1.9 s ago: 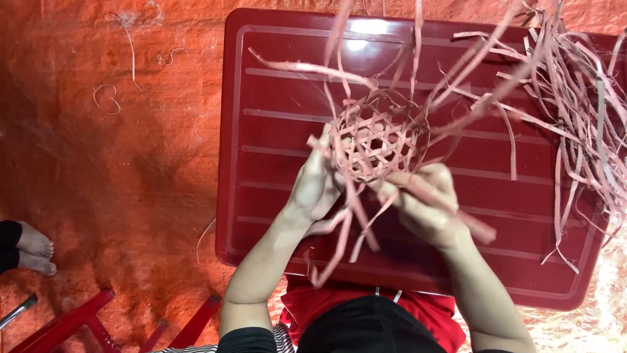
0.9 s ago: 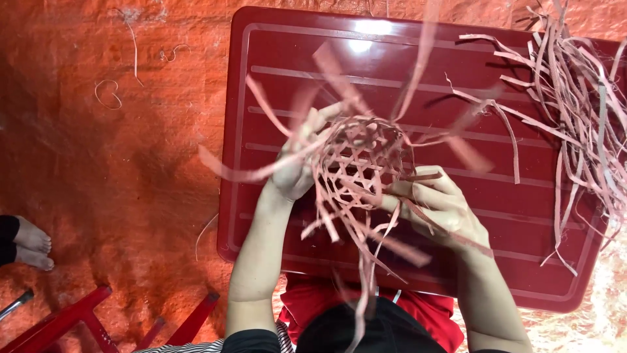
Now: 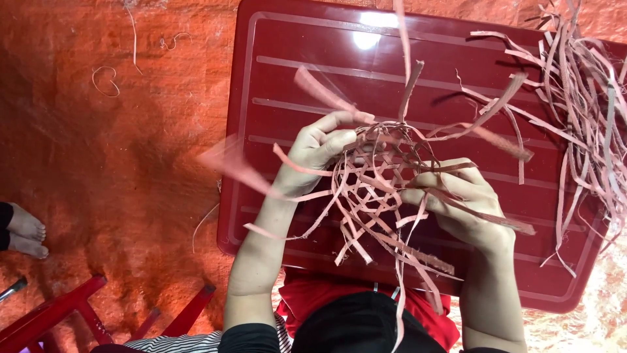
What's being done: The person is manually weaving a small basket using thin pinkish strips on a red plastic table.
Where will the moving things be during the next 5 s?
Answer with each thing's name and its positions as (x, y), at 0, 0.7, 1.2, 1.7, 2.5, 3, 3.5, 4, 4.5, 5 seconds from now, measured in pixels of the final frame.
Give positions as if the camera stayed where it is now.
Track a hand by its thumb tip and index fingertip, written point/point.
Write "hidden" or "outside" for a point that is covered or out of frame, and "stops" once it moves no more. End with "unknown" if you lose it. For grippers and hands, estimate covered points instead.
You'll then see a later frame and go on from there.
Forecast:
partly woven pink basket: (374, 175) (365, 191) (366, 201) (378, 176) (402, 132) (406, 125) (410, 128) (408, 122) (404, 121) (409, 135)
left hand: (354, 129)/(365, 110) (351, 127)/(382, 135) (360, 162)/(379, 149) (341, 124)/(377, 118) (377, 158)/(372, 117) (391, 163)/(375, 99) (386, 163)/(384, 124) (391, 156)/(374, 101) (377, 158)/(360, 113) (398, 161)/(385, 124)
right hand: (437, 186)/(411, 201) (425, 198)/(399, 212) (434, 207)/(403, 209) (418, 225)/(423, 209) (438, 169)/(424, 173) (442, 164)/(428, 172) (414, 182)/(415, 168) (428, 163)/(413, 160) (417, 171)/(403, 169) (443, 165)/(430, 152)

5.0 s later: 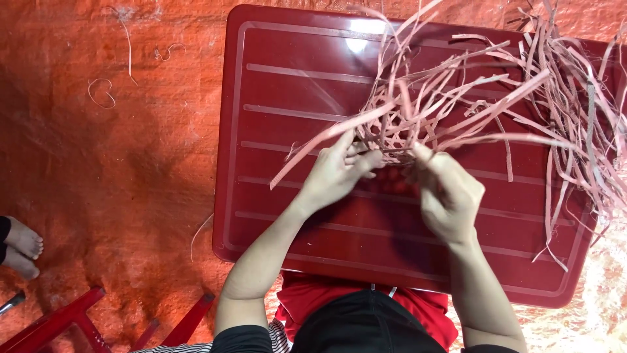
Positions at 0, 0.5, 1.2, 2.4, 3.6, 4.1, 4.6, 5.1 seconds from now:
partly woven pink basket: (392, 135) (394, 145) (399, 149) (389, 149) (389, 149) (381, 149) stops
left hand: (382, 161)/(370, 125) (409, 187)/(412, 161) (407, 184)/(411, 164) (378, 167)/(386, 164) (382, 165)/(383, 161) (374, 155)/(373, 153) (370, 155)/(373, 149) (385, 168)/(388, 146)
right hand: (425, 163)/(411, 151) (429, 160)/(413, 156) (424, 164)/(439, 157) (441, 174)/(437, 161) (431, 169)/(461, 126) (393, 167)/(404, 147) (392, 162)/(393, 155) (400, 163)/(400, 150)

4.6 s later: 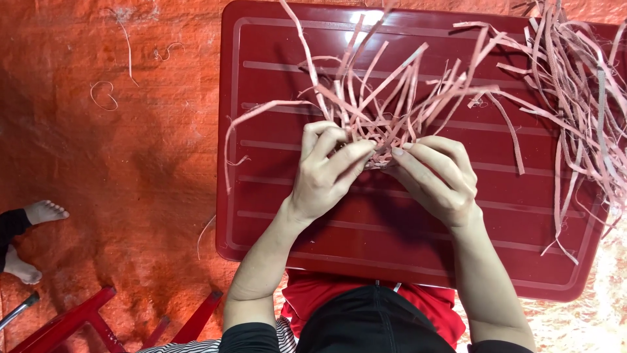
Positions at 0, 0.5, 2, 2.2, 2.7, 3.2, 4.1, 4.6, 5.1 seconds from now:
left hand: (369, 153)/(371, 146) (384, 166)/(386, 143) (387, 169)/(389, 147) (386, 172)/(388, 150) (393, 173)/(394, 157) (391, 171)/(391, 156) (394, 179)/(391, 180) (394, 173)/(391, 177) (398, 176)/(393, 179)
right hand: (391, 159)/(392, 152) (400, 160)/(399, 147) (422, 148)/(420, 144) (420, 154)/(418, 152) (414, 157)/(421, 154) (411, 151)/(427, 139) (416, 170)/(411, 150) (404, 174)/(393, 165) (398, 174)/(394, 171)

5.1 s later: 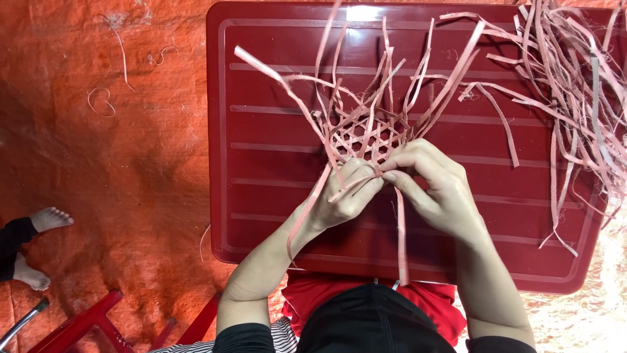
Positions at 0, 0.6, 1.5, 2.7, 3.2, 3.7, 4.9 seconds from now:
partly woven pink basket: (368, 140) (363, 139) (364, 140) (371, 146) (370, 135) (374, 134) (382, 147)
left hand: (385, 174)/(381, 178) (383, 170)/(381, 167) (379, 166)/(386, 157) (383, 177)/(375, 156) (382, 172)/(377, 151) (384, 178)/(386, 174) (384, 175)/(378, 171)
right hand: (385, 172)/(381, 169) (398, 166)/(404, 176) (394, 161)/(387, 165) (404, 153)/(402, 172) (404, 167)/(420, 149) (397, 164)/(390, 156) (412, 168)/(417, 161)

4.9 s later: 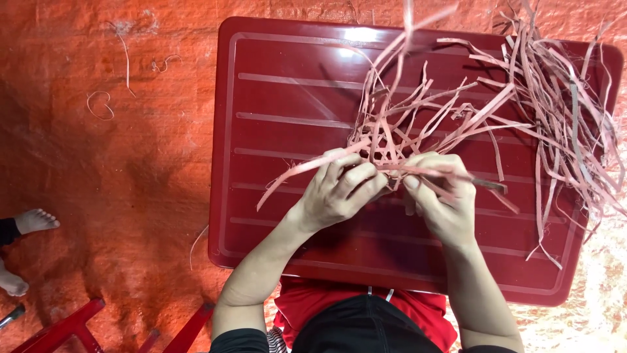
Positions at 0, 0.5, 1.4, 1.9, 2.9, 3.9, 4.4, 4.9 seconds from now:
partly woven pink basket: (384, 155) (392, 155) (384, 166) (373, 168) (374, 171) (372, 174) (375, 165) (378, 169)
left hand: (385, 181)/(380, 177) (383, 185)/(381, 168) (384, 190)/(390, 179) (355, 162)/(356, 160) (358, 173)/(367, 166) (371, 185)/(381, 171) (391, 212)/(390, 170) (385, 190)/(383, 172)
right hand: (411, 175)/(416, 169) (388, 200)/(391, 200) (394, 192)/(398, 183) (406, 171)/(409, 163) (395, 176)/(399, 178) (383, 188)/(383, 187) (391, 178)/(394, 175) (403, 181)/(404, 173)

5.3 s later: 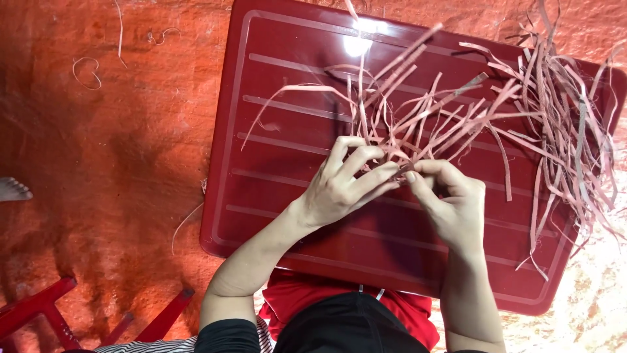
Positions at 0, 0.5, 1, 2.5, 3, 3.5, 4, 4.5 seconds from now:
partly woven pink basket: (389, 162) (398, 162) (393, 159) (400, 154) (398, 151) stops
left hand: (397, 180)/(395, 166) (390, 180)/(388, 161) (388, 174)/(390, 155) (396, 175)/(398, 161) (394, 173)/(396, 156) (381, 162)/(373, 135) (398, 170)/(387, 131) (398, 172)/(400, 144)
right hand: (412, 175)/(412, 171) (443, 158)/(443, 151) (420, 162)/(420, 167) (408, 163)/(417, 166) (408, 167)/(421, 147) (408, 172)/(436, 138) (404, 166)/(429, 141) (404, 173)/(420, 143)

